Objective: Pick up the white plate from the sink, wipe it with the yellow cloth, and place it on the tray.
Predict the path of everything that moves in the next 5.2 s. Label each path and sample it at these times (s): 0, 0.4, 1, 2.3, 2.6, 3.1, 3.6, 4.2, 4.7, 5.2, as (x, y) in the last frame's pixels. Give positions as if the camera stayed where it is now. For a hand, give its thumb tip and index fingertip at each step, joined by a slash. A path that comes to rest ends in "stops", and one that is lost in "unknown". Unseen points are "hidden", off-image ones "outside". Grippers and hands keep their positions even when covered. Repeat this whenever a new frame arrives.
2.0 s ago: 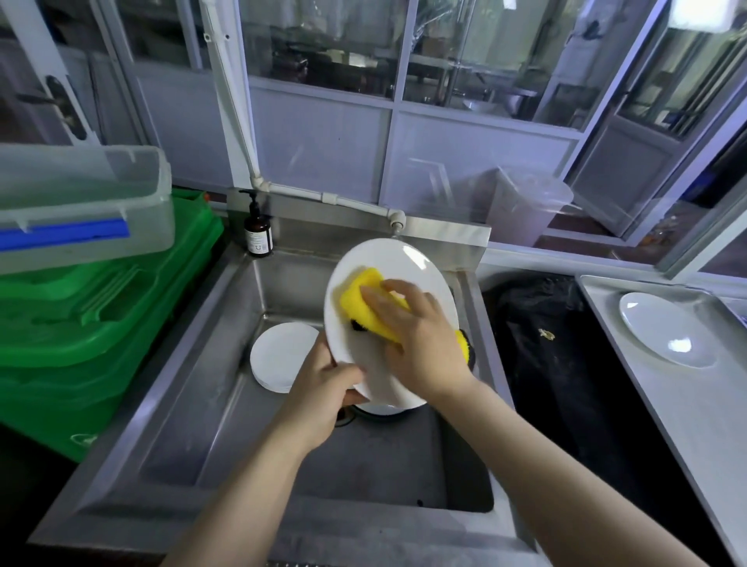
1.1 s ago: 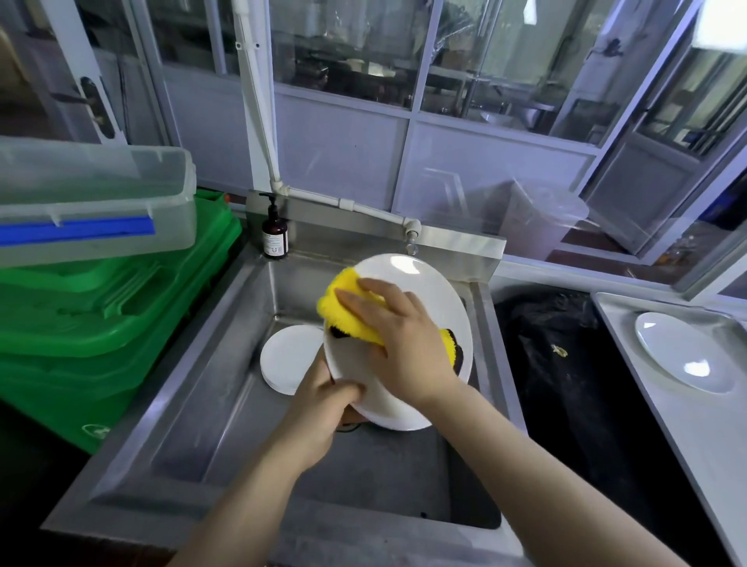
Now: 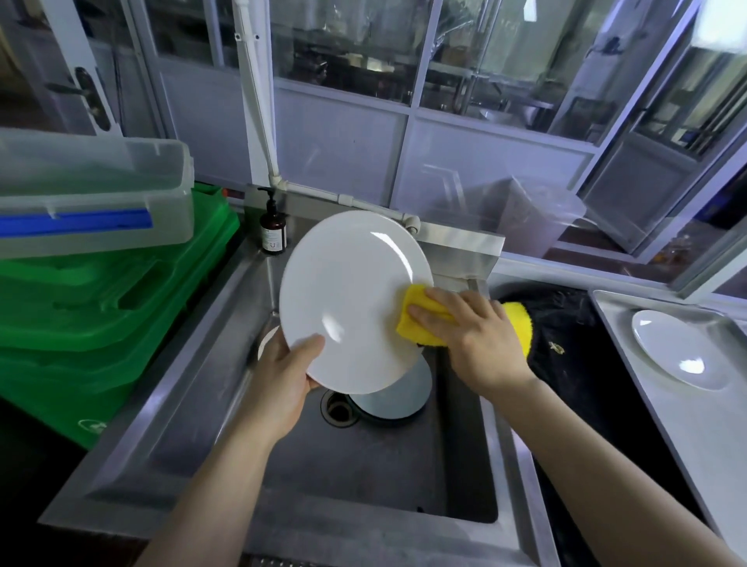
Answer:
white plate: (355, 302) (396, 299) (394, 301) (345, 283) (376, 290) (362, 324) (374, 320) (371, 302) (365, 304) (358, 297)
yellow cloth with black trim: (449, 319) (440, 308) (454, 358) (414, 338) (449, 311) (345, 281) (407, 260) (417, 266) (441, 311) (462, 345)
left hand: (320, 343)/(334, 312) (364, 342)/(370, 310) (348, 341)/(332, 288) (331, 322)/(336, 301) (356, 346)/(363, 336) (356, 351)/(353, 358) (356, 346)/(366, 340) (346, 334)/(358, 319) (329, 336)/(345, 323) (308, 331)/(318, 290)
right hand: (450, 328)/(417, 306) (447, 298)/(433, 269) (453, 281)/(451, 268) (419, 318)/(408, 314) (457, 270)/(454, 280) (380, 321)/(344, 263) (425, 284)/(409, 236) (435, 285)/(414, 238) (445, 300)/(434, 270) (456, 288)/(450, 293)

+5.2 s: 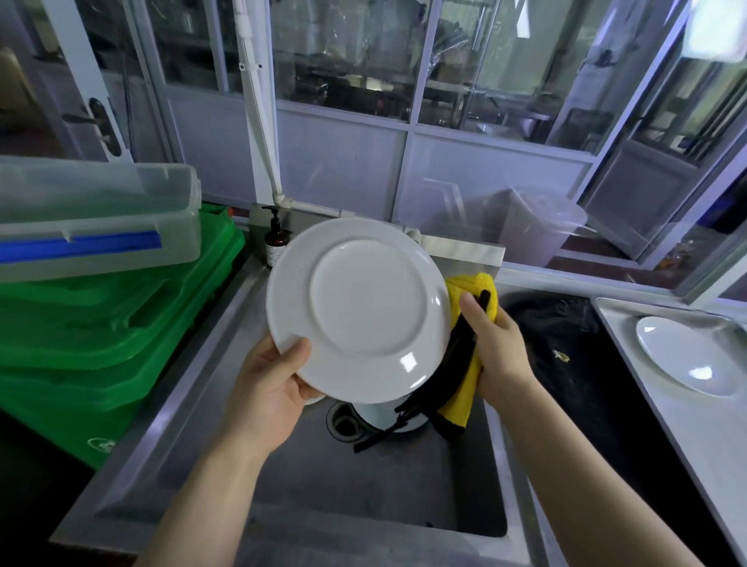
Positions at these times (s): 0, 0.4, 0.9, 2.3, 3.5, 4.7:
white plate: (358, 310) (382, 308) (374, 304) (402, 283) (403, 347) (451, 361)
yellow cloth with black trim: (462, 354) (474, 365) (481, 320) (433, 387) (424, 305) (510, 425)
left hand: (312, 343)/(320, 304) (308, 328)/(336, 329) (333, 294)/(340, 281) (355, 315)/(363, 307) (366, 382)/(385, 351) (425, 399)/(430, 360)
right hand: (454, 299)/(449, 304) (456, 290)/(443, 284) (474, 297)/(472, 292) (443, 280)/(445, 265) (445, 311)/(430, 263) (546, 454)/(502, 410)

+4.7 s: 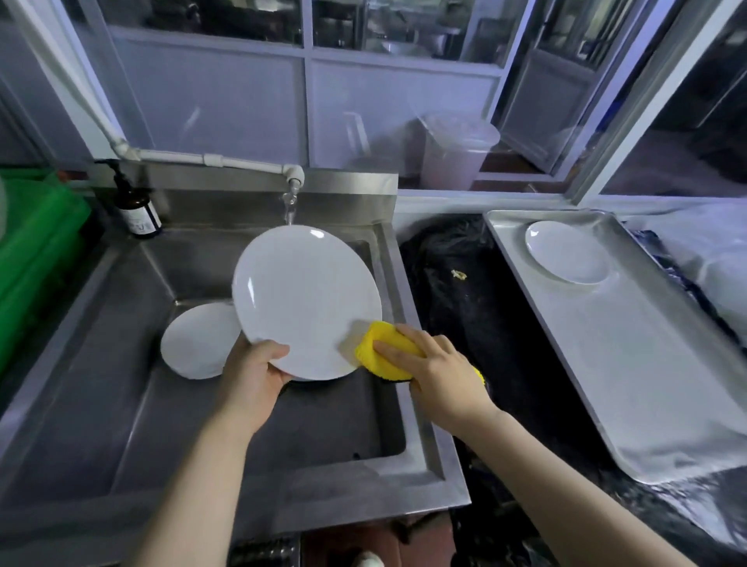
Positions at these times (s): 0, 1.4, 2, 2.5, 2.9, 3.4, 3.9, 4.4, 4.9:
white plate: (307, 303) (421, 321) (574, 260) (566, 256) (565, 257) (563, 257) (562, 249) stops
yellow cloth with black trim: (391, 353) (427, 458) stops
left hand: (285, 348)/(287, 306) (388, 321)/(394, 300) (459, 256)/(462, 242) (450, 270)/(457, 255) (450, 272)/(457, 257) (452, 278)/(458, 264) (443, 278)/(450, 263) (302, 295)/(315, 272) (70, 382)/(88, 355)
right hand: (420, 374)/(373, 341) (475, 353)/(473, 337) (601, 291)/(609, 281) (591, 283)/(601, 274) (590, 280)/(596, 275) (595, 282)/(589, 287) (565, 283)/(562, 285) (446, 273)/(436, 276) (262, 339)/(262, 342)

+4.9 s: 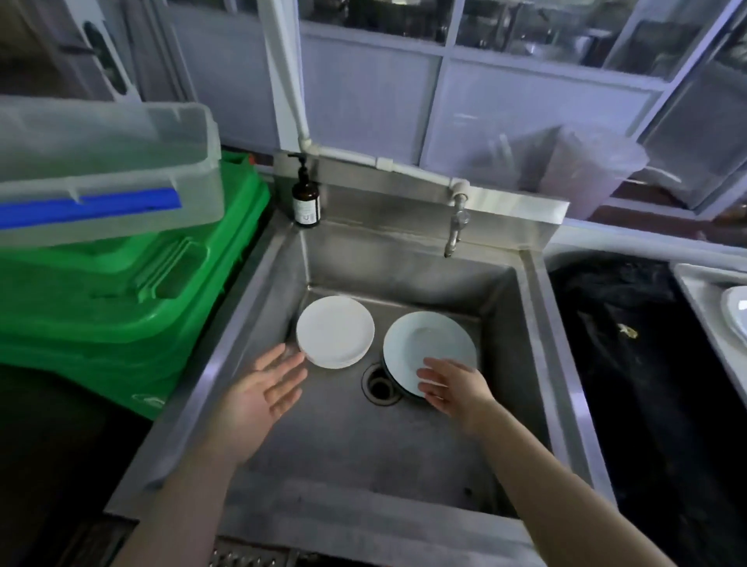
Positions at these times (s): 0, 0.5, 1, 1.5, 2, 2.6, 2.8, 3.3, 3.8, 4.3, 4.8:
white plate: (335, 331) (335, 331) (335, 331) (339, 335) (336, 336) (307, 319) (302, 340) (374, 363) (503, 359) (487, 364) (494, 397)
left hand: (274, 369)/(288, 347) (254, 401)/(266, 382) (258, 410)/(262, 396) (261, 407)/(264, 393) (254, 392)/(257, 380) (230, 343)/(231, 331) (215, 342)/(218, 341) (285, 345)/(292, 329) (410, 356)/(430, 358) (421, 374)/(439, 356) (430, 426)/(462, 410)
right hand: (426, 361)/(422, 362) (364, 375)/(365, 378) (346, 355)/(354, 366) (355, 365)/(360, 366) (363, 364)/(361, 359) (364, 340)/(353, 338) (369, 360)/(353, 359) (445, 379)/(439, 358) (575, 379)/(587, 374) (563, 389)/(554, 389) (593, 460)/(590, 451)

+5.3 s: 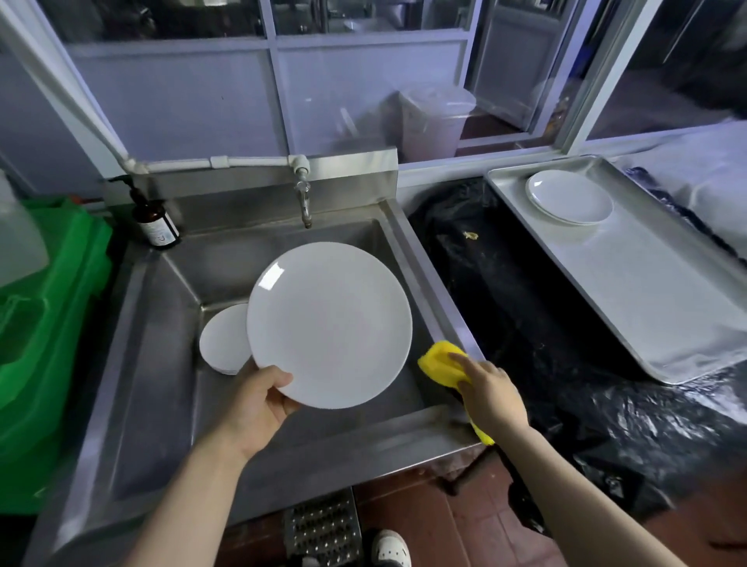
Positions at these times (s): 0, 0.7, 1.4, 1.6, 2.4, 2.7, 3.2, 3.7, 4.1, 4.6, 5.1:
yellow cloth with black trim: (452, 374) (388, 269) (341, 257) (307, 323) (335, 274) (249, 304) (289, 269) (303, 261) (225, 328) (280, 328) (310, 258)
white plate: (329, 325) (307, 294) (272, 268) (270, 269) (285, 280) (277, 272) (291, 283) (283, 281) (234, 264) (209, 272) (249, 276)
left hand: (291, 375)/(301, 338) (279, 359)/(278, 313) (265, 342)/(260, 291) (269, 342)/(266, 289) (271, 354)/(273, 302) (260, 350)/(269, 300) (280, 357)/(291, 322) (275, 354)/(288, 315) (238, 349)/(240, 307) (191, 306)/(197, 283) (240, 328)/(244, 294)
right hand: (461, 381)/(452, 348) (411, 294)/(367, 274) (373, 291)/(333, 264) (327, 343)/(285, 324) (337, 256)/(316, 217) (246, 325)/(233, 296) (287, 247)/(252, 208) (299, 237)/(281, 190) (218, 336)/(193, 319) (317, 315)/(262, 327) (328, 260)/(296, 222)

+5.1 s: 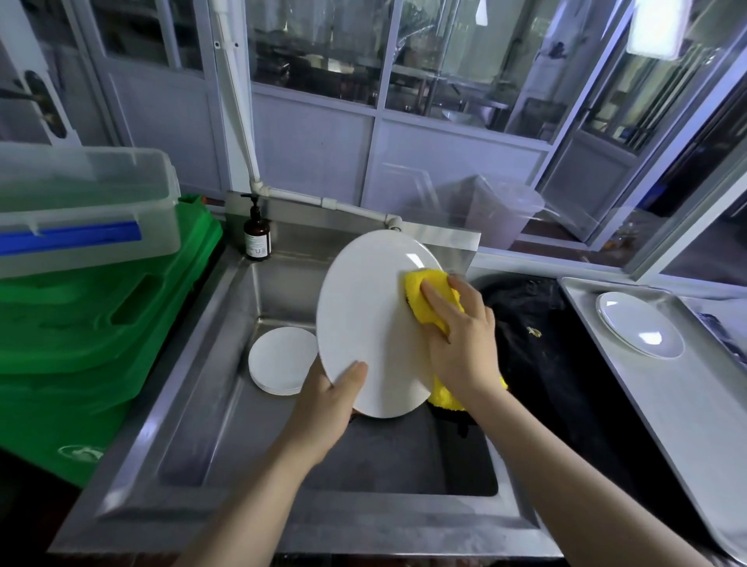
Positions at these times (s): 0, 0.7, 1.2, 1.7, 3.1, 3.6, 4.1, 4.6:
yellow cloth with black trim: (434, 321) (431, 355) (445, 355) (446, 335) (398, 295) (414, 308) (391, 306) (391, 311)
white plate: (383, 323) (406, 313) (373, 291) (353, 274) (369, 315) (358, 305) (338, 286) (343, 297)
left hand: (364, 365)/(371, 336) (353, 349)/(361, 331) (291, 297)/(320, 293) (320, 293)/(328, 290) (364, 339)/(351, 354) (337, 335)/(331, 350) (326, 322)/(329, 331) (323, 332)/(328, 339)
right hand: (437, 325)/(421, 285) (434, 290)/(432, 281) (438, 289)/(426, 271) (437, 286)/(432, 258) (373, 260)/(352, 229) (398, 257)/(383, 229) (371, 267)/(352, 235) (382, 271)/(359, 236)

